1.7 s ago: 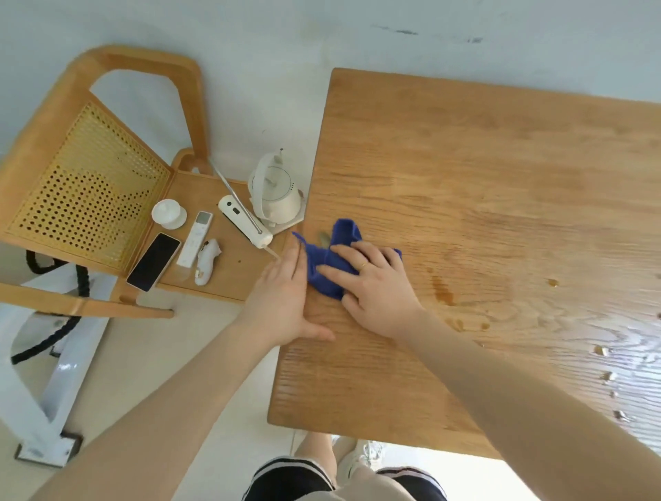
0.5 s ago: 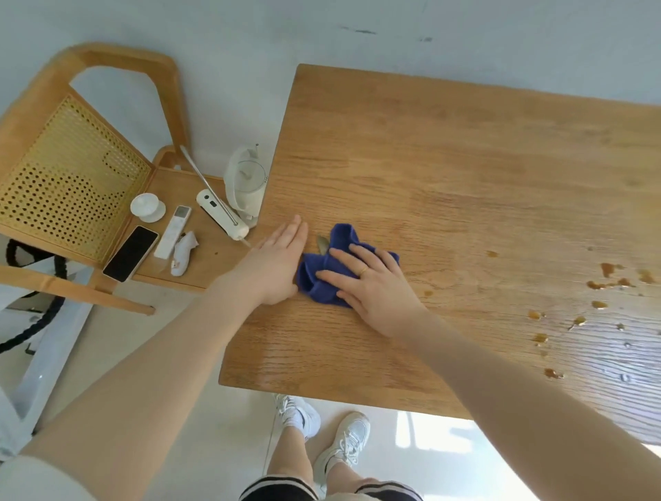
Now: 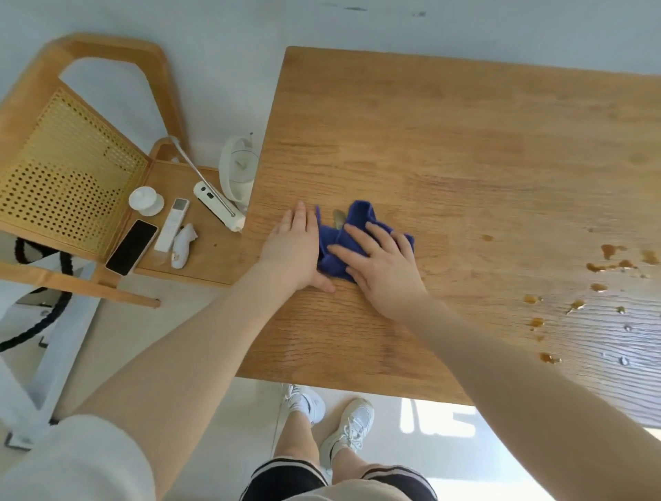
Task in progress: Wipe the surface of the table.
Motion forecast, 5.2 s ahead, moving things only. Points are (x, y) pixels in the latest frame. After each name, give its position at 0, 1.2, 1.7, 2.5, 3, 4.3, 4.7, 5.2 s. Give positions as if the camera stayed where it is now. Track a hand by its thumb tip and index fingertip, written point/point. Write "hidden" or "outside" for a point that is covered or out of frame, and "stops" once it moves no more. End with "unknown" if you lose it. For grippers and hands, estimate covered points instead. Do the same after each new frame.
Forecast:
blue cleaning cloth: (353, 242) (368, 245) (377, 220) (427, 227) (448, 243) (505, 197) (528, 239) (552, 246)
left hand: (339, 287)/(311, 201) (338, 285)/(312, 202) (337, 289)/(310, 204) (406, 285)/(373, 203) (410, 289)/(377, 205) (445, 281)/(444, 209) (522, 278)/(506, 228) (534, 292)/(502, 217)
right hand: (347, 266)/(333, 251) (366, 273)/(352, 253) (377, 243)/(361, 227) (433, 251)/(412, 235) (457, 267)/(432, 253) (501, 213)/(487, 193) (532, 266)/(509, 248) (559, 272)/(531, 255)

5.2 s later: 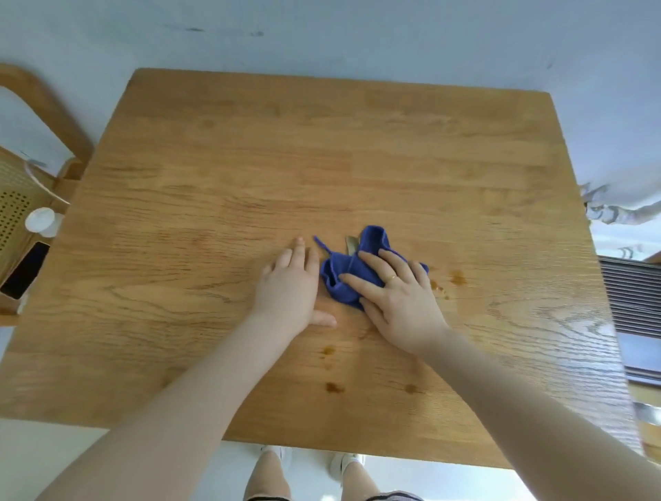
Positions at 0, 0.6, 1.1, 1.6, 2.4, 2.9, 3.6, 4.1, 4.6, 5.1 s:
blue cleaning cloth: (362, 268) (371, 272) (383, 280) (395, 270) (440, 244) (454, 248) (483, 232) (525, 237) (557, 239) (547, 276)
left hand: (339, 317)/(314, 239) (337, 316)/(312, 238) (339, 314)/(330, 240) (335, 315)/(329, 242) (433, 324)/(395, 238) (429, 323)/(391, 240) (429, 320)/(418, 240) (523, 335)/(475, 250) (515, 346)/(474, 256) (521, 345)/(476, 253)
right hand: (362, 295)/(347, 276) (373, 301)/(356, 282) (376, 306)/(366, 282) (391, 297)/(380, 272) (441, 265)/(424, 242) (462, 271)/(438, 252) (479, 251)/(463, 232) (527, 258)/(504, 236) (555, 257)/(538, 232) (551, 302)/(529, 276)

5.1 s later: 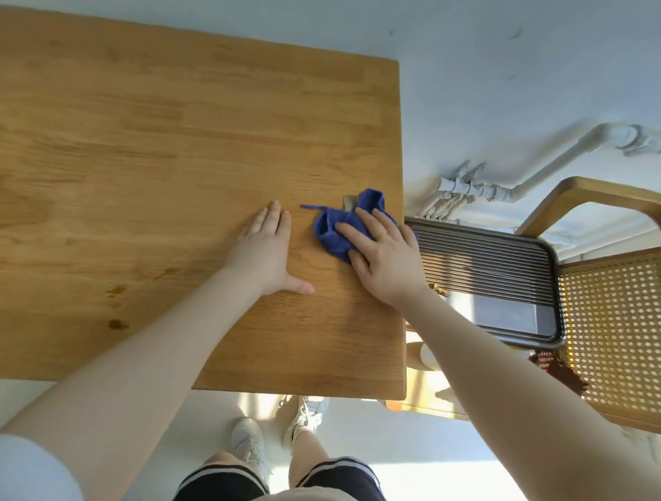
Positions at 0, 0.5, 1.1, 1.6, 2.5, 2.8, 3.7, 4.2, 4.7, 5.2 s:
blue cleaning cloth: (353, 225) (303, 269) (253, 255) (244, 283) (197, 261) (176, 244) (127, 307) (94, 275) (6, 245) outside
left hand: (318, 287)/(287, 201) (243, 333)/(225, 239) (214, 346)/(186, 239) (214, 343)/(189, 242) (109, 353)/(76, 247) (111, 351)/(76, 245) (108, 348)/(44, 252) (25, 330)/(3, 254) outside outside
right hand: (351, 249)/(342, 227) (295, 298)/(290, 270) (245, 282)/(240, 255) (235, 309)/(233, 282) (182, 288)/(181, 262) (164, 267)/(158, 242) (123, 344)/(107, 319) (79, 304)/(75, 280) outside outside

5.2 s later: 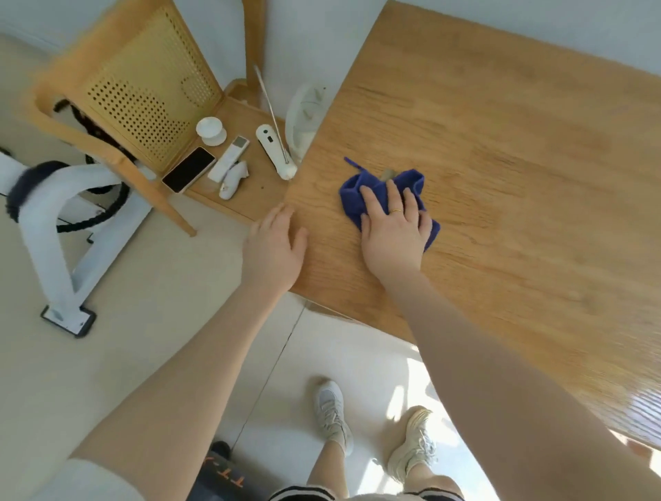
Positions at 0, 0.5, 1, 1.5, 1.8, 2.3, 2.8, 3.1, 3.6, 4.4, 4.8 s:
blue cleaning cloth: (384, 201) (282, 242) (465, 295) (484, 313) (544, 337) outside outside outside outside (403, 161) (362, 46)
left hand: (304, 223)/(289, 197) (239, 222)/(243, 204) (407, 295)/(392, 236) (435, 349)/(424, 259) (511, 366)/(500, 271) outside outside outside (626, 373)/(616, 304) (293, 182)/(286, 130) (263, 66)/(267, 38)
right hand: (366, 211)/(367, 186) (262, 282)/(253, 251) (446, 318)/(446, 290) (465, 336)/(463, 304) (526, 360)/(516, 331) outside outside outside outside (412, 158)/(413, 137) (376, 40)/(370, 38)

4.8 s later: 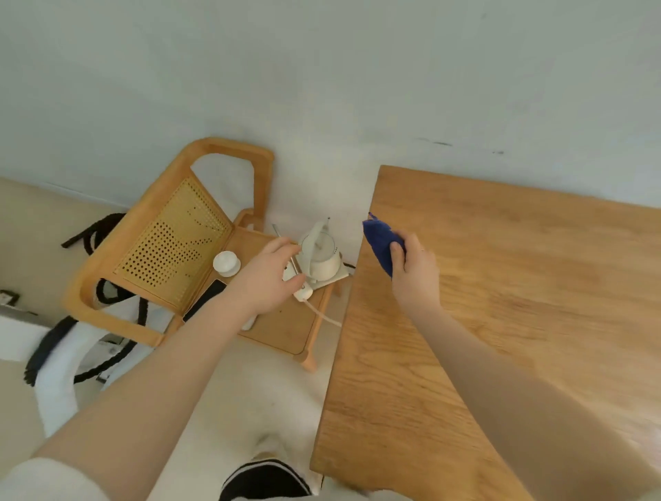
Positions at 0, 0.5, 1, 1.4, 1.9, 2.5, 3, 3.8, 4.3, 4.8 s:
blue cleaning cloth: (384, 244) (367, 169) (382, 194) (382, 191) (377, 198) (368, 237) (361, 259) (365, 281) (354, 336) (325, 437)
left hand: (305, 274)/(302, 243) (335, 169)/(342, 155) (322, 172)/(331, 165) (344, 174)/(368, 161) (359, 175)/(393, 167) (359, 173)/(394, 166) (352, 204)/(378, 200) (351, 240)/(381, 219) (329, 292)/(362, 273) (340, 358)/(376, 353)
right hand: (397, 242)/(389, 234) (368, 170)/(371, 168) (356, 207)/(365, 215) (360, 206)/(366, 211) (356, 206)/(363, 218) (340, 247)/(353, 255) (342, 272)/(347, 274) (352, 288)/(367, 266) (337, 353)/(352, 318) (306, 445)/(335, 428)

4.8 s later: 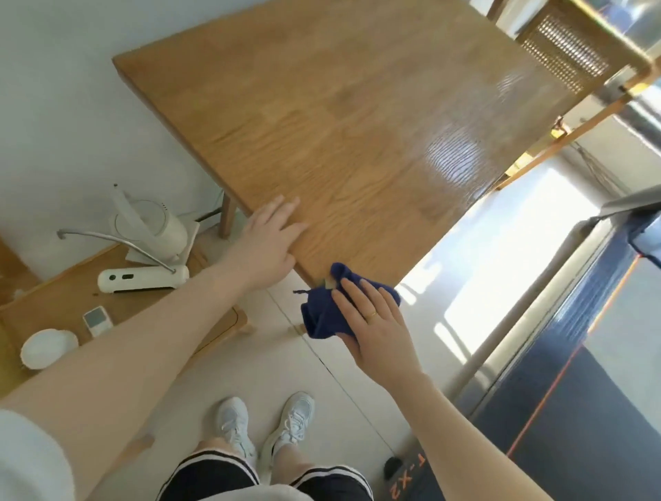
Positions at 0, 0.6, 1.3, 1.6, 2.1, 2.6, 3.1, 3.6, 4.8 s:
blue cleaning cloth: (341, 305) (367, 268) (403, 240) (442, 200) (472, 172) (490, 154) (508, 132) (516, 127) (537, 82)
left hand: (291, 247)/(308, 215) (346, 288)/(339, 224) (388, 261)/(382, 195) (402, 236)/(401, 171) (402, 241)/(418, 170) (446, 190)/(425, 169) (475, 156)/(482, 110) (491, 160)/(492, 103) (510, 88)/(491, 49)
right hand: (337, 325)/(339, 292) (352, 273)/(390, 254) (391, 240)/(434, 233) (430, 199)/(467, 195) (462, 170)/(496, 165) (484, 150)/(514, 146) (499, 131)/(526, 128) (505, 124)/(536, 122) (535, 84)/(543, 63)

